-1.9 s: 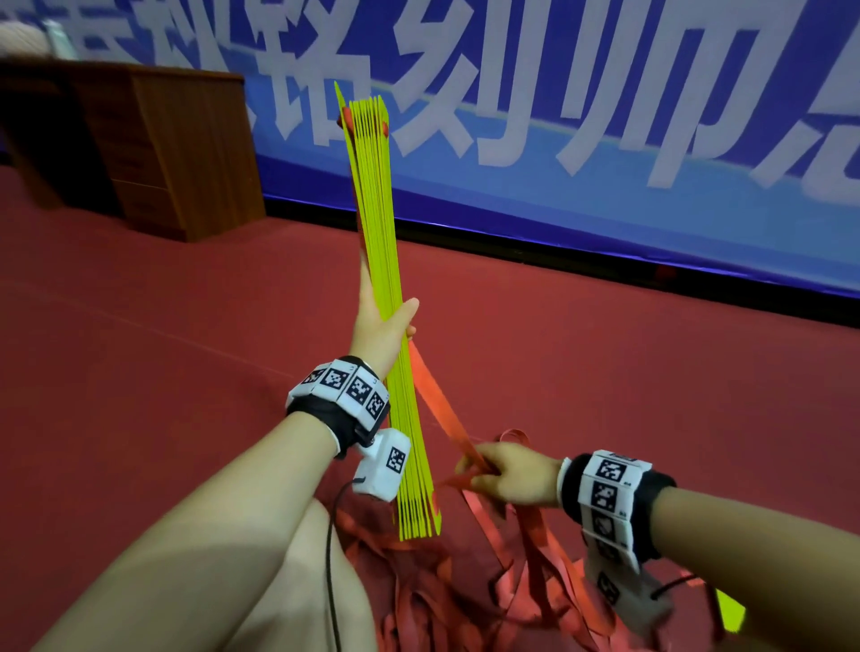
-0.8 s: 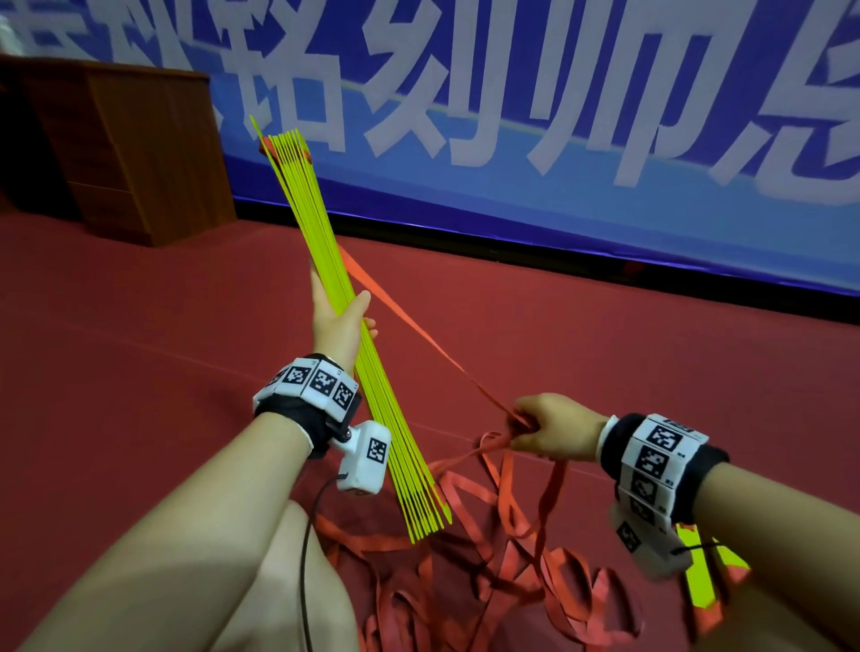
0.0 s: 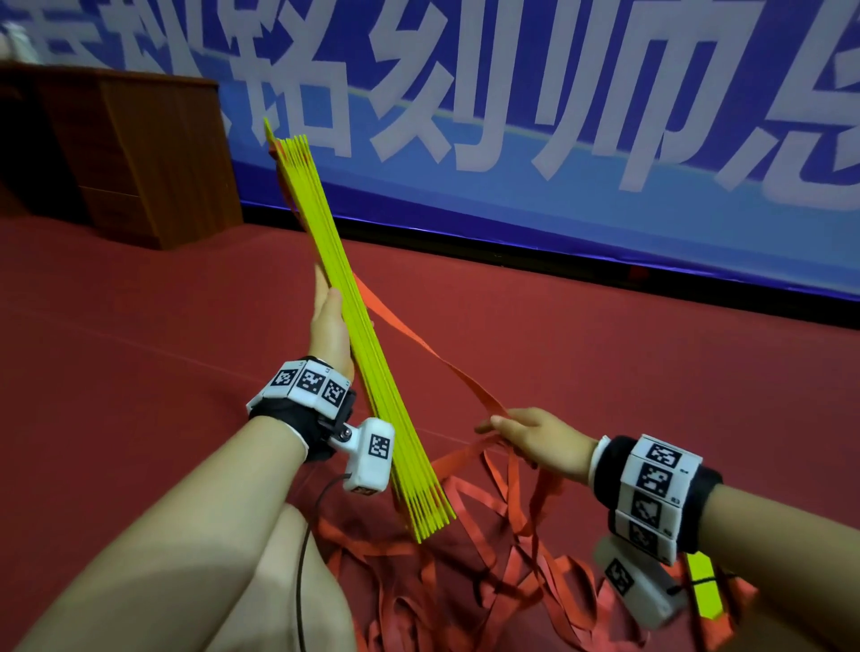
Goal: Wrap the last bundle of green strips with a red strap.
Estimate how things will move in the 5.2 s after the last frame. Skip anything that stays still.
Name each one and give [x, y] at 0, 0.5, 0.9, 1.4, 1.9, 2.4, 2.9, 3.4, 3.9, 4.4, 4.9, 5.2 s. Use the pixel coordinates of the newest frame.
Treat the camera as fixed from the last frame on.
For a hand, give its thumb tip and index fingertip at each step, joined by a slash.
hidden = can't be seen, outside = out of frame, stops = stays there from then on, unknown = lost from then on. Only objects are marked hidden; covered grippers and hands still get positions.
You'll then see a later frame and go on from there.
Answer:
bundle of yellow-green strips: [361, 336] [398, 365] [389, 349] [378, 337] [359, 336] [353, 336] [349, 324] [344, 324] [362, 317] [356, 321] [344, 319] [350, 326]
long red strap: [500, 417] [449, 392] [479, 422] [471, 433] [490, 421] [491, 378] [494, 352] [437, 401] [483, 488] [445, 407] [482, 390] [505, 374]
left hand: [336, 291]/[321, 265] [389, 290]/[317, 273] [385, 302]/[348, 273] [388, 299]/[347, 259] [364, 296]/[321, 259] [352, 292]/[307, 261] [351, 282]/[283, 261] [324, 299]/[282, 310] [357, 276]/[326, 286] [359, 294]/[305, 259] [345, 291]/[287, 254] [346, 292]/[296, 260]
right hand: [491, 414]/[474, 431] [457, 400]/[434, 383] [489, 426]/[476, 428] [457, 440]/[475, 430] [485, 430]/[464, 445] [490, 368]/[473, 385] [494, 351]/[467, 360] [428, 468]/[440, 385] [440, 428]/[442, 387] [431, 426]/[426, 381] [494, 399]/[460, 385] [503, 377]/[483, 376]

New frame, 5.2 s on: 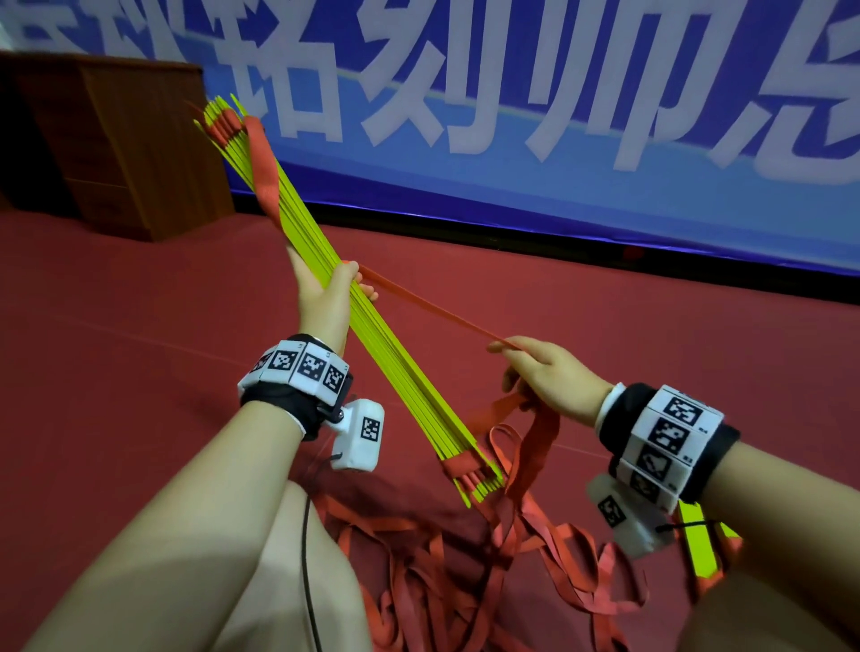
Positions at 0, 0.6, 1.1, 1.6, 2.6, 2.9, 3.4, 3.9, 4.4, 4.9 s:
bundle of yellow-green strips: [355, 305] [362, 328] [365, 322] [374, 330] [362, 334] [353, 316] [380, 307] [376, 316] [378, 346] [394, 327]
long red strap: [508, 347] [486, 342] [493, 324] [501, 322] [413, 397] [416, 387] [476, 378] [490, 364] [449, 401] [467, 477]
left hand: [350, 271]/[299, 241] [339, 271]/[286, 250] [345, 270]/[282, 276] [357, 279]/[291, 274] [345, 284]/[278, 271] [350, 280]/[311, 282] [351, 245]/[322, 260] [352, 255]/[338, 250] [312, 261]/[267, 254] [356, 262]/[331, 237]
right hand: [506, 349]/[487, 350] [497, 348]/[472, 334] [504, 327]/[485, 314] [516, 323]/[492, 319] [444, 420]/[415, 405] [446, 449]/[421, 374] [477, 398]/[455, 335] [482, 386]/[466, 367] [424, 439]/[430, 379] [417, 425]/[420, 385]

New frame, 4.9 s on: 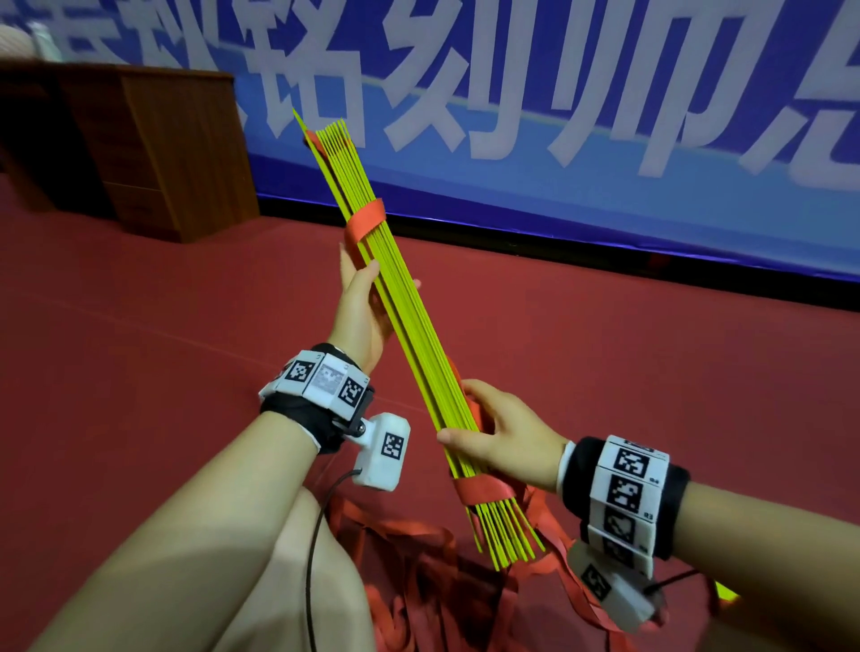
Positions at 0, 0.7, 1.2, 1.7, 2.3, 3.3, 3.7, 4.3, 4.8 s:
bundle of yellow-green strips: [414, 333] [406, 322] [399, 302] [369, 289] [389, 317] [396, 328] [391, 342] [393, 336] [395, 327]
long red strap: [484, 487] [482, 462] [480, 383] [484, 354] [444, 372] [512, 467] [480, 397] [495, 479] [488, 389]
left hand: [378, 268]/[354, 244] [414, 272]/[343, 216] [414, 275]/[343, 213] [378, 259]/[321, 218] [385, 272]/[340, 241] [367, 260]/[327, 211] [370, 278]/[357, 249] [372, 265]/[323, 225] [364, 254]/[332, 232]
right hand: [435, 432]/[438, 391] [461, 385]/[469, 425] [486, 384]/[481, 409] [494, 351]/[478, 376] [453, 386]/[433, 357] [467, 382]/[459, 402] [482, 389]/[484, 417] [435, 421]/[445, 372] [457, 405]/[439, 377]

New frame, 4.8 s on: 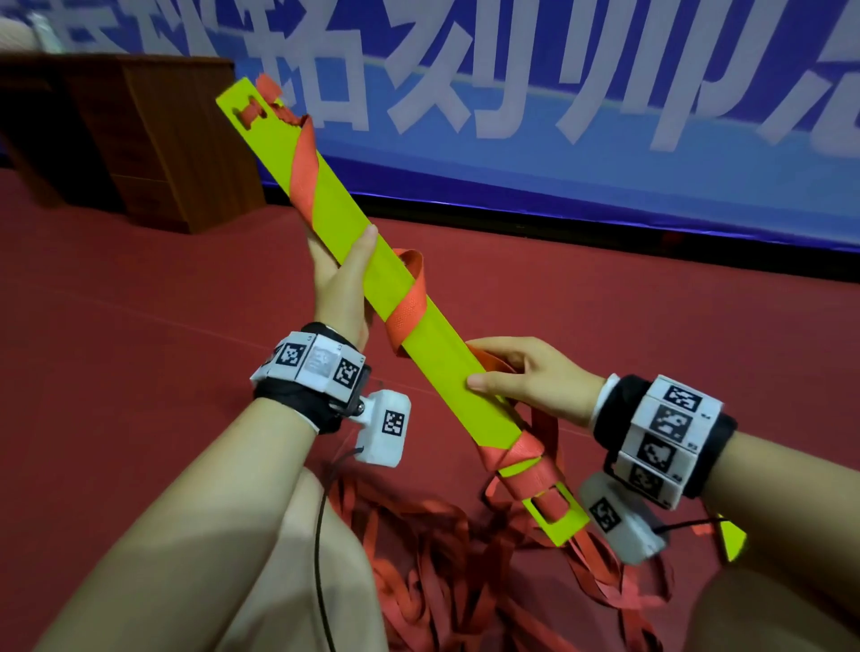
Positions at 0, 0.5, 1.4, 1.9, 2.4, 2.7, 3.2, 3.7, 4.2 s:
bundle of yellow-green strips: [403, 307] [383, 309] [391, 318] [402, 320] [384, 310] [382, 324] [392, 336] [402, 322] [399, 316]
long red strap: [497, 366] [479, 378] [486, 453] [503, 442] [497, 425] [478, 404] [471, 403] [486, 383] [478, 384]
left hand: [371, 233]/[338, 213] [371, 241]/[302, 201] [370, 258]/[284, 225] [369, 218]/[279, 192] [346, 236]/[258, 209] [351, 247]/[277, 208] [369, 256]/[299, 216] [355, 234]/[290, 231] [355, 230]/[298, 206]
right hand: [467, 382]/[448, 355] [488, 380]/[482, 399] [434, 412]/[439, 337] [462, 400]/[432, 365] [462, 383]/[455, 382] [489, 399]/[470, 412] [458, 404]/[471, 410] [464, 396]/[453, 371] [465, 397]/[447, 388]

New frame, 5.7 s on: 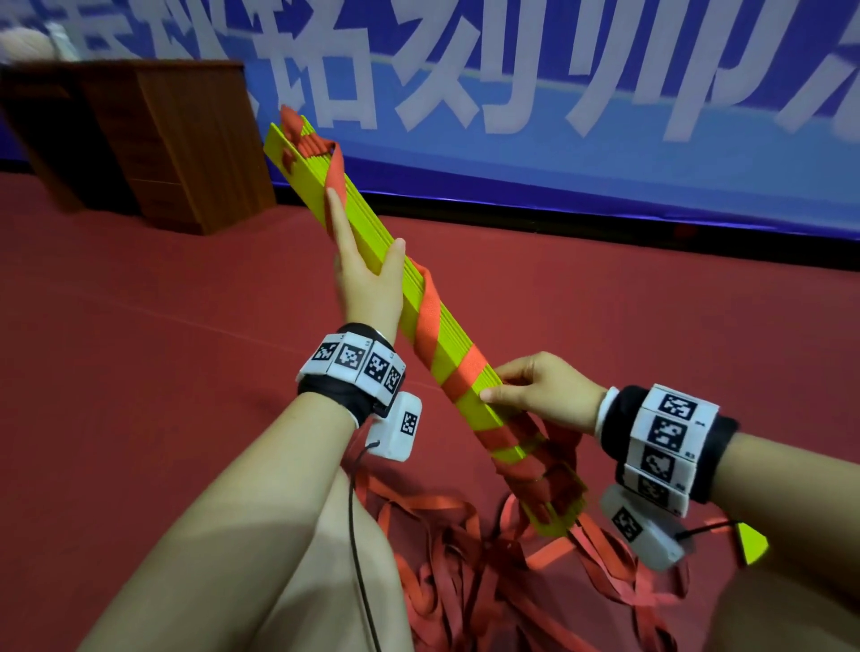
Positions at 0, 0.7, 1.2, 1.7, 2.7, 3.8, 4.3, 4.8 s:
bundle of yellow-green strips: [421, 316] [521, 207] [585, 183] [507, 152] [596, 202] [595, 214] [629, 200] [598, 221]
long red strap: [504, 423] [562, 314] [597, 296] [562, 282] [578, 263] [569, 291] [606, 284] [589, 286]
left hand: [397, 242]/[326, 194] [460, 282]/[458, 260] [553, 346]/[550, 300] [501, 293]/[482, 255] [515, 298]/[520, 262] [499, 298]/[504, 279] [536, 346]/[524, 293] [524, 342]/[505, 276]
right hand: [476, 395]/[472, 395] [513, 297]/[505, 283] [551, 267]/[547, 248] [567, 294]/[544, 292] [546, 247]/[552, 247] [560, 248]/[572, 282] [588, 245]/[596, 258] [575, 256]/[596, 276]

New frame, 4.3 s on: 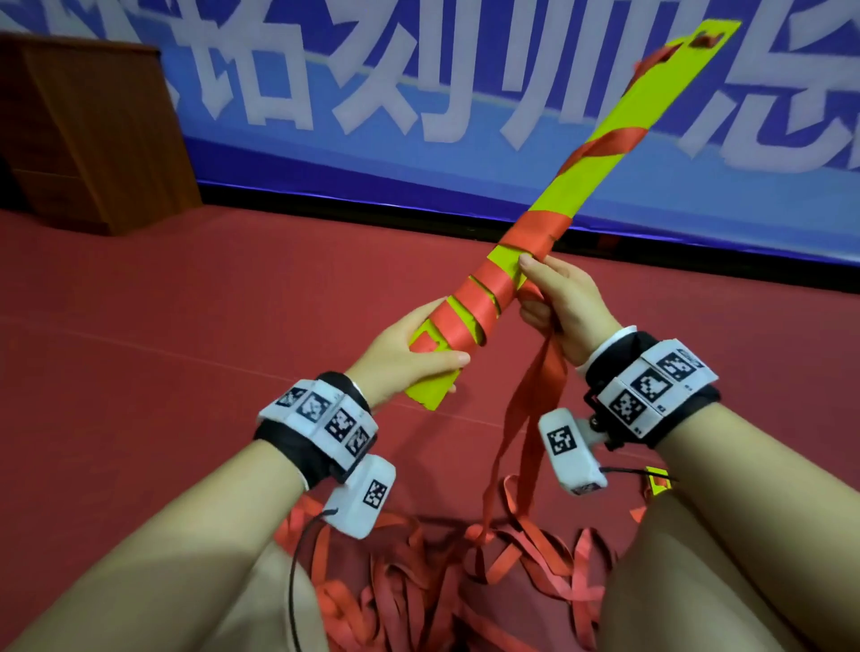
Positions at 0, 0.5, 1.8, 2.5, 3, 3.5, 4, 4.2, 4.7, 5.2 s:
bundle of yellow-green strips: [554, 218] [527, 237] [499, 211] [401, 194] [437, 201] [518, 247] [534, 229] [512, 260] [501, 233] [523, 242]
long red strap: [535, 298] [520, 300] [492, 286] [447, 301] [467, 313] [481, 310] [518, 291] [527, 314] [522, 300] [530, 313]
left hand: [471, 362]/[459, 307] [459, 357]/[439, 290] [422, 284]/[445, 277] [395, 265]/[410, 262] [409, 279]/[429, 274] [433, 311]/[437, 288] [486, 383]/[476, 364] [480, 381]/[472, 356] [481, 359]/[473, 324] [478, 355]/[456, 289]
right hand: [518, 260]/[525, 274] [506, 270]/[526, 290] [475, 268]/[467, 282] [436, 309]/[435, 285] [474, 314]/[452, 319] [476, 286]/[479, 315] [509, 265]/[505, 273] [507, 285]/[503, 286] [515, 317]/[498, 314] [527, 297]/[511, 302]

